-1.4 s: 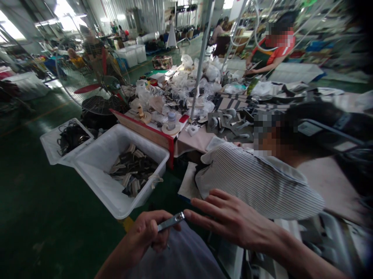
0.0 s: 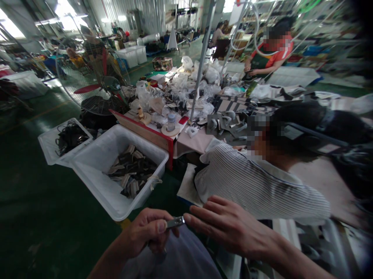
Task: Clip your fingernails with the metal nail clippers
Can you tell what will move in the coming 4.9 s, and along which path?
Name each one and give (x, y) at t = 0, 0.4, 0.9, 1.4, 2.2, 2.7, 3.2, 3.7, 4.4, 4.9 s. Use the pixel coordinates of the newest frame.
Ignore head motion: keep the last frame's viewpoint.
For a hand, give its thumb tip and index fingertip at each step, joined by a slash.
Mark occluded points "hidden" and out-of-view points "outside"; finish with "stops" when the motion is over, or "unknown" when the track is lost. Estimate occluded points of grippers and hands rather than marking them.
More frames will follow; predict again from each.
metal nail clippers: (173, 223) (172, 222) (170, 225) (170, 227) (172, 251) (172, 258) (174, 253) (173, 250) (173, 250) (178, 252)
left hand: (164, 222)/(176, 234) (162, 223)/(173, 233) (160, 224)/(170, 236) (160, 228)/(168, 240) (159, 245)/(175, 264) (159, 251)/(175, 273) (161, 250)/(175, 267) (160, 245)/(173, 263) (162, 249)/(172, 266) (166, 252)/(174, 270)
right hand: (203, 228)/(184, 216) (198, 227)/(183, 217) (192, 232)/(180, 221) (192, 239)/(178, 223) (200, 253)/(186, 250) (199, 261)/(184, 261) (199, 257)/(185, 256) (199, 253)/(183, 251) (193, 255)/(181, 251) (195, 254)/(184, 252)

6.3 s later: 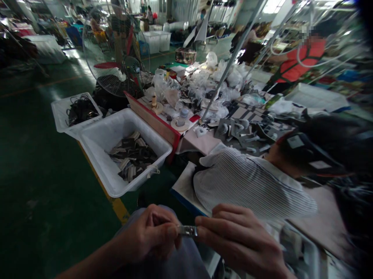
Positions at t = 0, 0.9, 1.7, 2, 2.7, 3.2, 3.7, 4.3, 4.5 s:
metal nail clippers: (185, 231) (188, 215) (184, 214) (182, 218) (183, 221) (185, 225) stops
left hand: (174, 227)/(177, 246) (179, 209)/(187, 227) (175, 210)/(177, 227) (175, 214)/(175, 229) (174, 213)/(184, 235) (176, 214)/(186, 236) (176, 211)/(184, 235) (175, 215)/(184, 233) (177, 216)/(184, 232)
right hand: (206, 234)/(199, 236) (213, 220)/(201, 215) (204, 216)/(195, 213) (201, 219)/(194, 218) (204, 228)/(197, 229) (207, 236)/(199, 233) stops

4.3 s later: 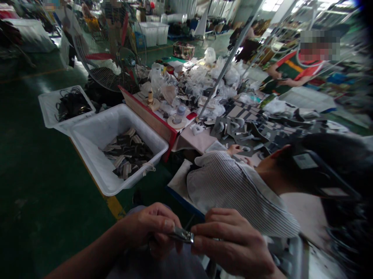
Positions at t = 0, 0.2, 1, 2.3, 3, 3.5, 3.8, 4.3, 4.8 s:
metal nail clippers: (181, 235) (181, 235) (181, 236) (179, 239) (179, 245) (177, 233) (168, 211) (213, 220) (229, 227)
left hand: (170, 226)/(179, 244) (171, 227)/(179, 243) (171, 229)/(178, 242) (171, 236)/(171, 250) (170, 242)/(170, 257) (167, 227)/(171, 246) (159, 205)/(172, 230) (199, 222)/(229, 233) (214, 223)/(247, 248)
right hand: (201, 248)/(194, 244) (202, 248)/(194, 244) (199, 253)/(194, 248) (197, 254)/(191, 249) (201, 263)/(189, 257) (197, 253)/(188, 250) (211, 255)/(202, 248) (266, 220)/(250, 212) (258, 219)/(239, 215)

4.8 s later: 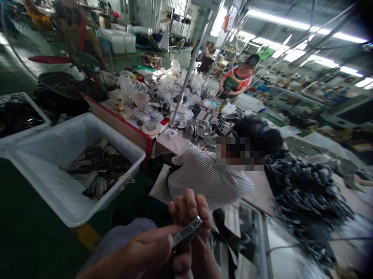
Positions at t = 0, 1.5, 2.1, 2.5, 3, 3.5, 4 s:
metal nail clippers: (185, 236) (188, 247) (181, 262) (178, 266) (178, 268) (178, 265) (171, 263)
left hand: (169, 238)/(201, 251) (171, 241)/(205, 266) (163, 255)/outside (163, 273)/outside (165, 276)/outside (163, 274)/outside (155, 266)/outside
right hand: (207, 219)/(197, 218) (222, 249)/(212, 236) (215, 271)/(205, 252) (208, 274)/(200, 260) outside/(198, 269) (206, 275)/(200, 264) (203, 273)/(191, 266)

